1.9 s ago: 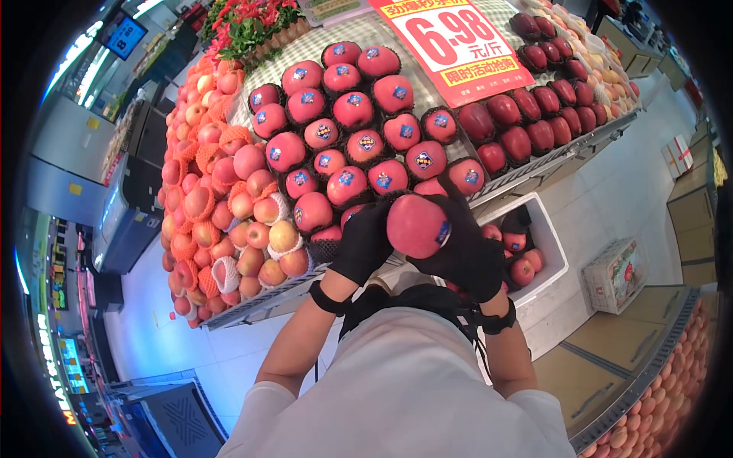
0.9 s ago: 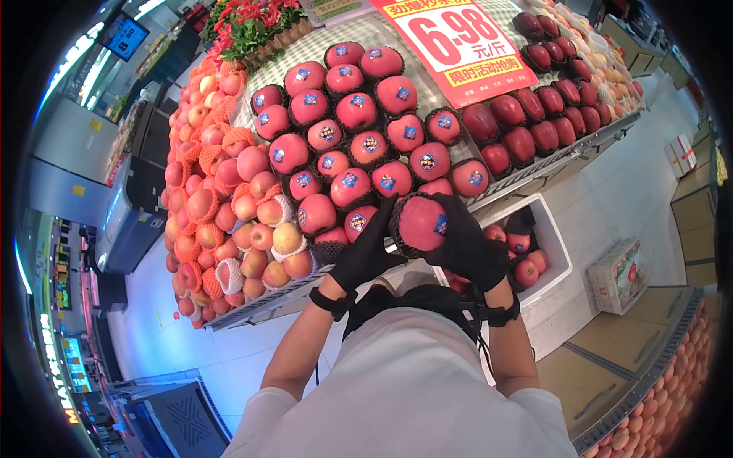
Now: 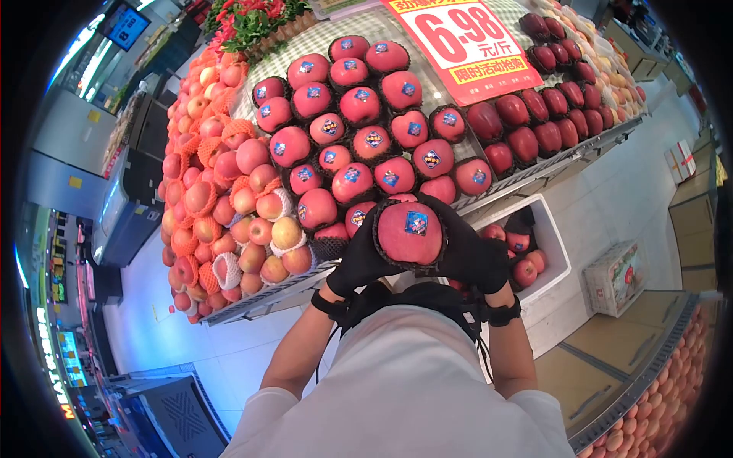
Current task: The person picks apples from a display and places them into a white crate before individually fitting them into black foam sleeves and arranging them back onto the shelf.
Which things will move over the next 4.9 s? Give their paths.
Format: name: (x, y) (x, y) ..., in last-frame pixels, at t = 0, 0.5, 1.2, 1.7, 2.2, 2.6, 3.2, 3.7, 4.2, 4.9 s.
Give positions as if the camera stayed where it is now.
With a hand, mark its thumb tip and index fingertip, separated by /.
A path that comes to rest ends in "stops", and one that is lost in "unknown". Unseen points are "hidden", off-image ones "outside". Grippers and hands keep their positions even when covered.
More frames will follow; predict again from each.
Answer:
red apple with blue sticker: (410, 232) (411, 237) (402, 241) (406, 238) (419, 215) (414, 216) (371, 202) (314, 196) (303, 122) (373, 10)
black foam net sleeve: (409, 264) (409, 270) (384, 260) (381, 242) (394, 219) (392, 219) (339, 204) (283, 195) (245, 121) (343, 3)
left hand: (415, 269)/(396, 202) (418, 271)/(395, 199) (410, 270)/(387, 211) (408, 269)/(386, 196) (393, 239)/(382, 198) (382, 241)/(382, 211) (342, 221)/(344, 205) (307, 213)/(306, 200) (301, 176)/(303, 158) (291, 96)/(283, 79)
right hand: (416, 271)/(423, 198) (414, 266)/(425, 203) (408, 286)/(408, 192) (401, 267)/(398, 203) (410, 240)/(425, 185) (404, 240)/(414, 188) (355, 228)/(380, 168) (313, 223)/(314, 173) (324, 142)/(292, 111) (377, 27)/(368, 5)

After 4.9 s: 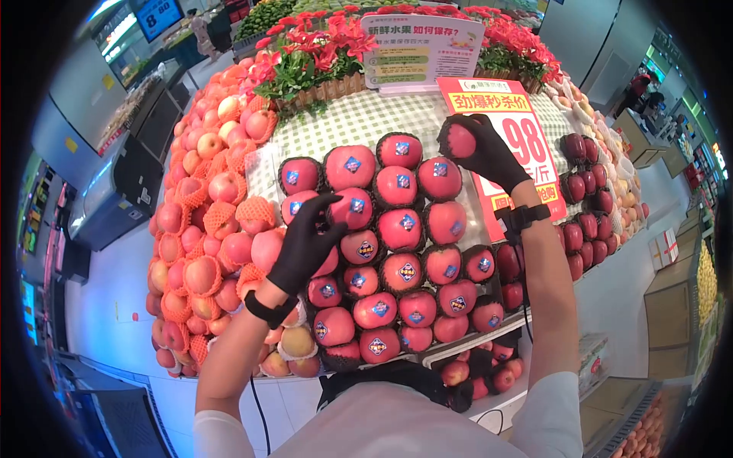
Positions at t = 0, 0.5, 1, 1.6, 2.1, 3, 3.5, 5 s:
red apple with blue sticker: (459, 140) (480, 135) (435, 131) (427, 138) (436, 141) (430, 139) (439, 142) (439, 142)
black foam net sleeve: (446, 139) (469, 129) (425, 129) (418, 143) (421, 139) (420, 140) (426, 133) (426, 133)
left hand: (344, 228)/(338, 199) (414, 162)/(426, 130) (406, 161)/(417, 139) (404, 160)/(412, 132) (400, 160)/(401, 123) (401, 157)/(399, 121) (385, 163)/(381, 167) (281, 375)/(278, 381)
right hand: (452, 155)/(451, 122) (477, 147)/(478, 116) (443, 145)/(427, 116) (439, 149)/(410, 115) (433, 136)/(428, 109) (423, 149)/(423, 121) (483, 146)/(483, 148) (461, 362)/(461, 364)

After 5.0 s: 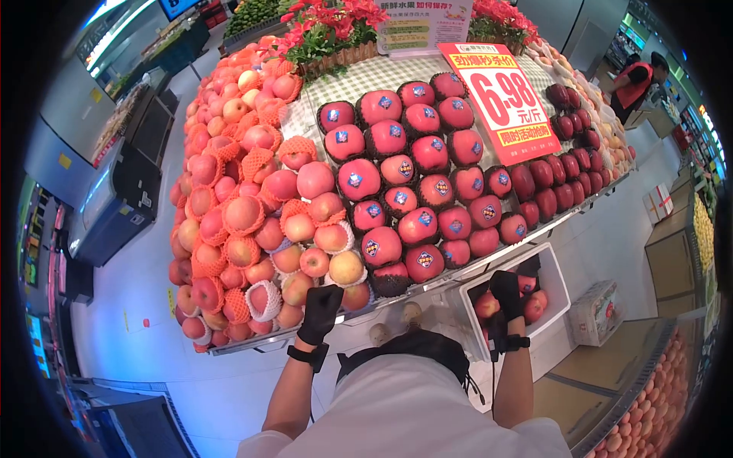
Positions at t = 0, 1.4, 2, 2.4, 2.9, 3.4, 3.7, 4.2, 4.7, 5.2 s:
black foam net sleeve: hidden (514, 293) (519, 294) (501, 273) (492, 275) (488, 278) (491, 287) (490, 281) (494, 287) (475, 283)
left hand: (341, 291)/(335, 302) (430, 279)/(435, 274) (462, 281)/(463, 275) (498, 282)/(492, 271) (494, 276)/(491, 269) (485, 274)/(486, 262) (481, 279)/(485, 278) (481, 281)/(486, 271) (477, 283)/(486, 279) (460, 279)/(469, 269)
right hand: (496, 282)/(496, 284) (512, 315)/(506, 316) (521, 295)/(519, 295) (513, 275)/(511, 271) (510, 269)/(507, 268) (495, 286)/(490, 289) (500, 282)/(498, 288) (507, 273)/(512, 261) (518, 277)/(517, 272) (505, 307)/(507, 304)

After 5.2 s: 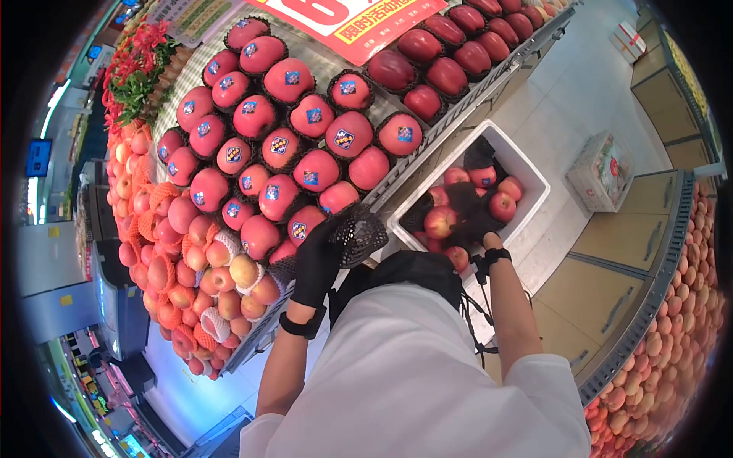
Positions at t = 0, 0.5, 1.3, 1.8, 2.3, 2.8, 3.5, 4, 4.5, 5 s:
red apple with blue sticker: hidden hidden (460, 177) (329, 211) (295, 212) (310, 199) (266, 230) (286, 232) (286, 214) (327, 151)
black foam net sleeve: (360, 235) (333, 239) (296, 195) (285, 173) (261, 189) (222, 212) (284, 187) (226, 202) (256, 199) (276, 204)
left hand: (335, 241)/(341, 224) (320, 250)/(319, 236) (298, 234)/(298, 214) (322, 226)/(319, 195) (313, 243)/(290, 203) (285, 236)/(255, 209) (316, 243)/(268, 210) (289, 243)/(267, 211) (303, 233)/(290, 198) (248, 227)/(281, 220)
right hand: (452, 224)/(457, 218) (431, 229)/(440, 210) (469, 189)/(469, 159) (338, 242)/(325, 161) (326, 245)/(325, 167) (322, 224)/(327, 155) (317, 228)/(309, 159) (311, 231)/(302, 194) (299, 250)/(286, 175) (339, 157)/(330, 145)

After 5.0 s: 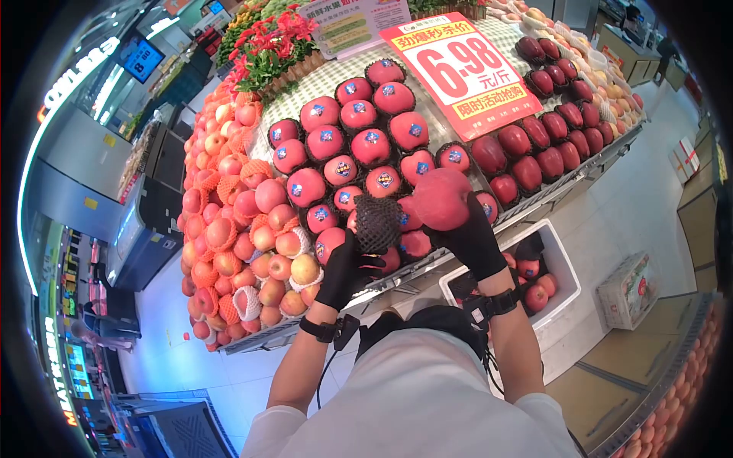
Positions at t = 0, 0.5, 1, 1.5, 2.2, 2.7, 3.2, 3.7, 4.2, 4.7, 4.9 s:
red apple with blue sticker: (442, 199) (445, 209) (407, 230) (408, 235) (391, 233) (394, 239) (402, 236) (398, 238) (391, 237) (385, 242) (396, 247)
black foam net sleeve: (377, 223) (389, 230) (379, 228) (381, 235) (421, 223) (419, 228) (410, 261) (400, 266) (418, 244) (413, 240) (422, 245)
left hand: (350, 230)/(375, 238) (378, 246)/(373, 244) (394, 249)/(389, 223) (396, 253)/(391, 208) (415, 264)/(375, 208) (401, 259)/(380, 217) (413, 273)/(383, 210) (414, 267)/(377, 213) (413, 261)/(372, 214) (410, 268)/(373, 216) (412, 286)/(385, 215)
right hand: (454, 207)/(442, 196) (435, 243)/(462, 189) (402, 259)/(419, 203) (413, 255)/(414, 207) (425, 228)/(429, 206) (427, 227)/(428, 222) (421, 232)/(420, 205) (429, 236)/(422, 216) (426, 241)/(429, 223) (429, 247)/(432, 205) (406, 277)/(409, 213)

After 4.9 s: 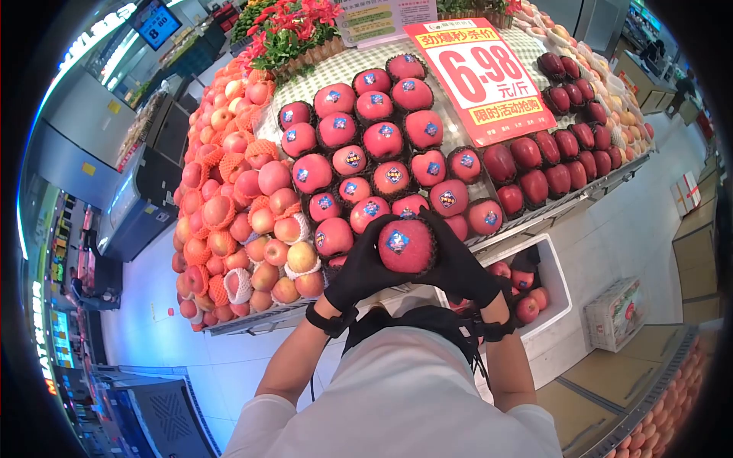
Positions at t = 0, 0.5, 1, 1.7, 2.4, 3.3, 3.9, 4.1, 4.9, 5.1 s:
red apple with blue sticker: (405, 246) (412, 257) (408, 267) (397, 253) (316, 102) (279, 93) stops
black foam net sleeve: (432, 247) (387, 267) (390, 268) (383, 257) (306, 111) (275, 102) stops
left hand: (417, 287)/(397, 212) (414, 289)/(400, 225) (412, 292)/(408, 241) (372, 276)/(367, 232) (322, 248)/(331, 238) (281, 258)/(294, 245) (280, 248)/(291, 238) (287, 255)/(295, 243) (285, 263)/(291, 249) (283, 261)/(290, 249)
right hand: (412, 277)/(421, 213) (415, 286)/(423, 220) (409, 307)/(402, 229) (398, 276)/(395, 220) (324, 124)/(308, 78) (290, 101)/(267, 85) (288, 101)/(273, 75) stops

